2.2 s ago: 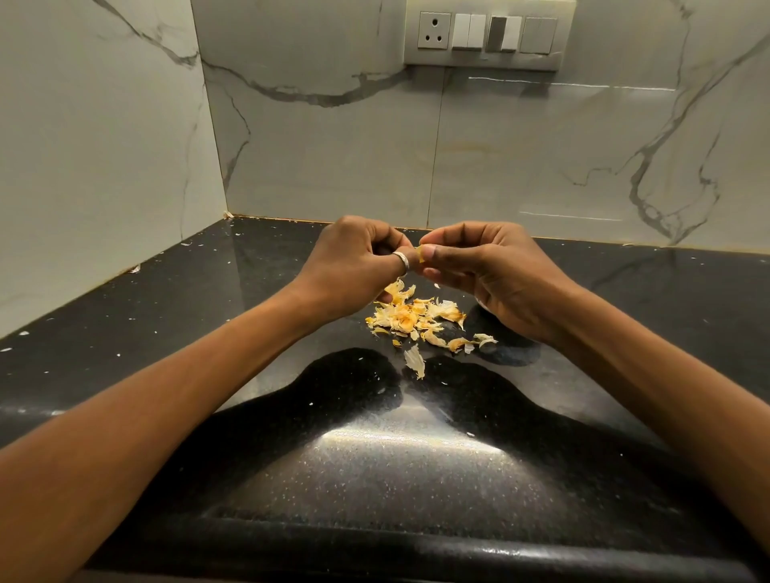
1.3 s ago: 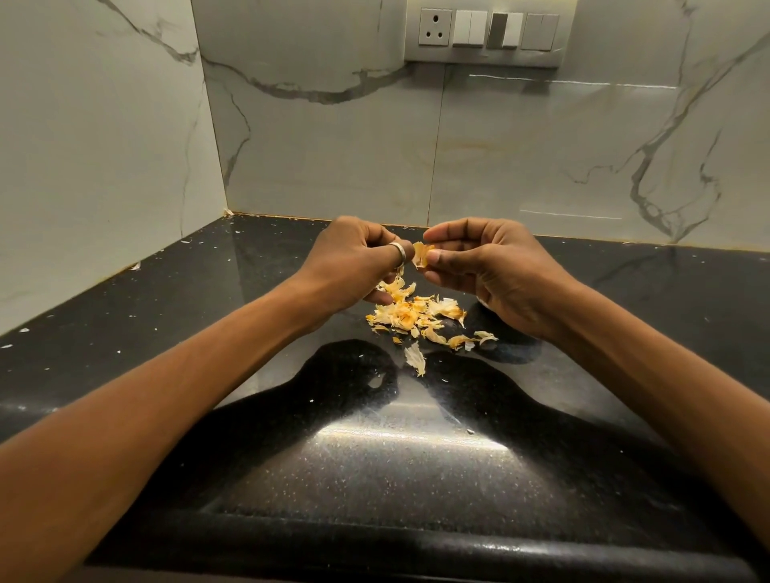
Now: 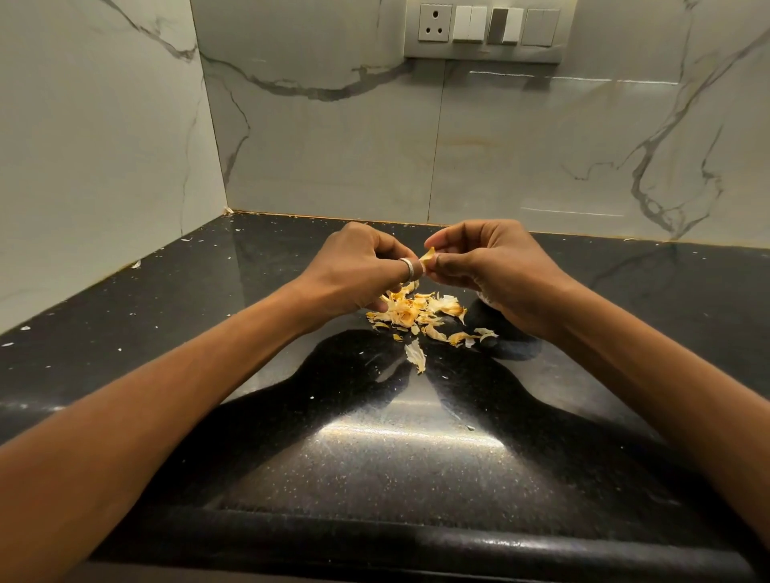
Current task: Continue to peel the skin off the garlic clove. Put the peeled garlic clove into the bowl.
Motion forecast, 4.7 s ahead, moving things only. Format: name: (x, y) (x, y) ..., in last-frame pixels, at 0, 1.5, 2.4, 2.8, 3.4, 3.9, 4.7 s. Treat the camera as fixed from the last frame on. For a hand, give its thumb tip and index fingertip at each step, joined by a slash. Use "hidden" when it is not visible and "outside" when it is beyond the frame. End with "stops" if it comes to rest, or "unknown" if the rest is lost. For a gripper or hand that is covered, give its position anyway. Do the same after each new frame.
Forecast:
left hand: (419, 265)/(420, 268) (407, 258)/(404, 273) (407, 280)/(406, 276) (399, 269)/(389, 269) (377, 255)/(396, 264) (374, 256)/(400, 265) (396, 295)/(408, 291)
right hand: (439, 264)/(429, 251) (453, 247)/(441, 245) (500, 240)/(489, 242) (455, 289)/(440, 285) (435, 296)/(419, 289) (411, 316)/(394, 313) (423, 297)/(405, 292)

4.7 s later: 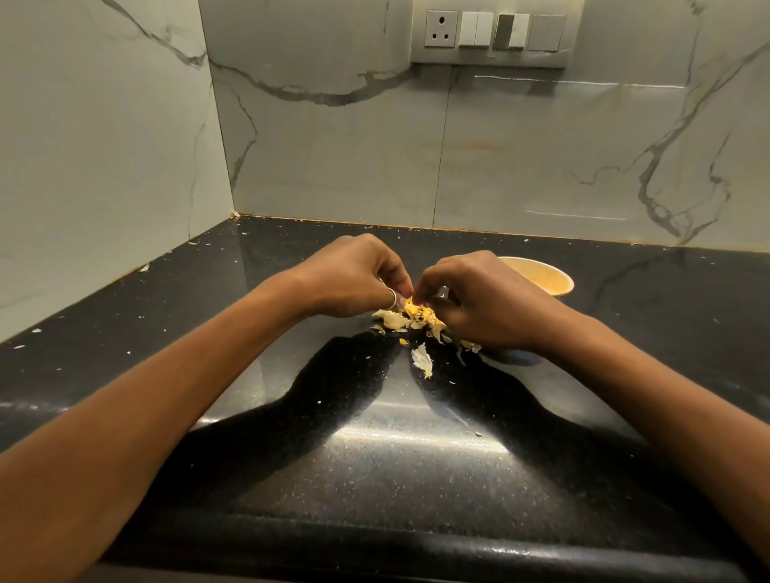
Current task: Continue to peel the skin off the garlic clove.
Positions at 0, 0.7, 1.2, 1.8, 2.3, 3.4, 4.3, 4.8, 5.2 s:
slender garlic clove: hidden (414, 297) (419, 273) (425, 267) (421, 270) hidden hidden hidden (421, 283)
left hand: (402, 299)/(414, 295) (411, 305)/(408, 305) (408, 288)/(417, 284) (413, 281)/(423, 278) (414, 281)/(419, 279) (422, 271)/(427, 268) (404, 256)/(389, 262) (402, 258)/(403, 254) (403, 293)/(417, 278)
right hand: (429, 301)/(411, 297) (423, 286)/(416, 287) (425, 278)/(419, 264) (433, 267)/(426, 273) (433, 275)/(428, 283) (428, 286)/(425, 272) (389, 340)/(366, 339) (390, 333)/(375, 325) (425, 277)/(420, 268)

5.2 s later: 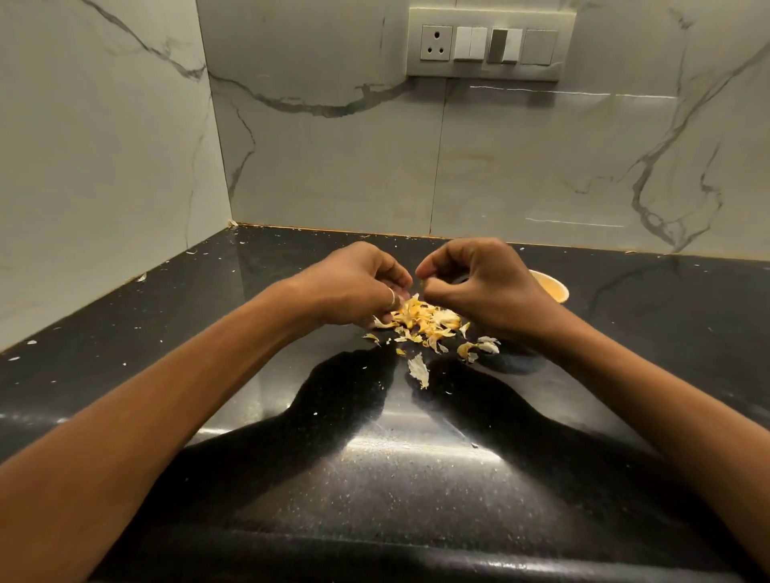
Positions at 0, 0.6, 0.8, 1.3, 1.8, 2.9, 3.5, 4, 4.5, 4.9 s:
slender garlic clove: (417, 293) (411, 280) (415, 284) (414, 280) (417, 287) (423, 283) (426, 280) (423, 272) (420, 277) (421, 282)
left hand: (399, 303)/(414, 288) (406, 291)/(417, 298) (416, 288)/(417, 296) (414, 288)/(415, 287) (416, 289)/(417, 292) (411, 285)/(423, 287) (414, 286)/(429, 283) (413, 280)/(414, 257) (409, 285)/(412, 259) (413, 288)/(416, 263)
right hand: (422, 287)/(417, 279) (417, 273)/(413, 272) (420, 275)/(415, 274) (423, 275)/(416, 277) (418, 282)/(417, 287) (422, 276)/(426, 290) (425, 275)/(431, 290) (430, 266)/(424, 275) (428, 270)/(423, 276) (431, 272)/(426, 281)

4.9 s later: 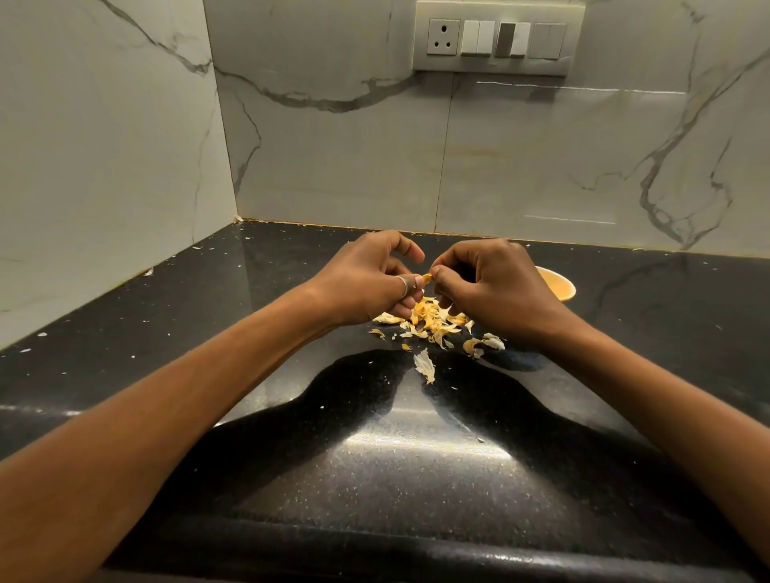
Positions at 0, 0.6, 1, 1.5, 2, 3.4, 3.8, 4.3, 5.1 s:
slender garlic clove: (427, 278) (427, 262) (427, 273) (426, 289) (424, 295) (427, 268) (424, 265) stops
left hand: (419, 284)/(422, 258) (414, 268)/(424, 255) (417, 278)/(424, 274) (417, 288)/(426, 287) (410, 293)/(425, 300) (416, 279)/(422, 263) (417, 280)/(422, 265) (424, 264)/(426, 268) (412, 258)/(415, 271)
right hand: (437, 268)/(432, 277) (438, 260)/(433, 267) (433, 269)/(430, 279) (429, 284)/(433, 302) (430, 290)/(434, 303) (437, 279)/(438, 287) (429, 274)/(423, 266) (429, 270)/(430, 271) (437, 265)/(431, 261)

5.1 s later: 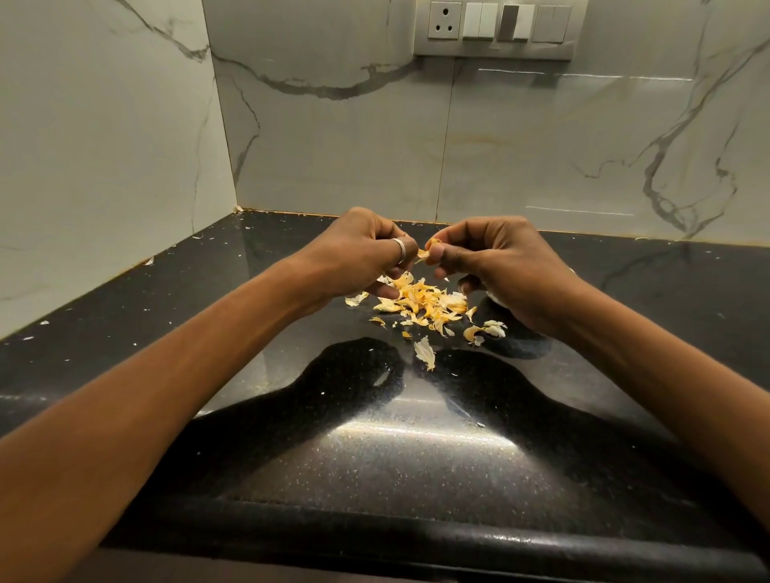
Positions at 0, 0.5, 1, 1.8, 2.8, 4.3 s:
right hand: (438, 252)/(431, 248) (448, 243)/(440, 239) (434, 253)/(426, 245) (440, 242)/(430, 243) (433, 251)/(425, 234) (433, 255)/(431, 239)

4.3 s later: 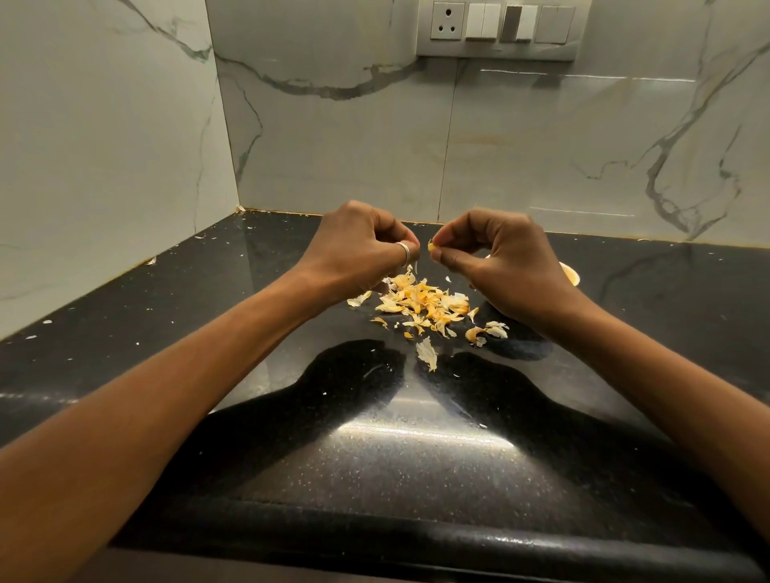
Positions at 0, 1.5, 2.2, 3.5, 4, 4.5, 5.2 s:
left hand: (409, 249)/(412, 249) (416, 254)/(416, 267) (416, 250)/(415, 272) (415, 240)/(418, 251) (415, 235)/(417, 243) (434, 249)/(420, 259) (421, 245)/(420, 253)
right hand: (435, 256)/(434, 240) (438, 264)/(426, 249) (446, 245)/(433, 237) (443, 255)/(436, 243) (449, 235)/(445, 236) (445, 244)/(438, 249) (448, 243)/(440, 244)

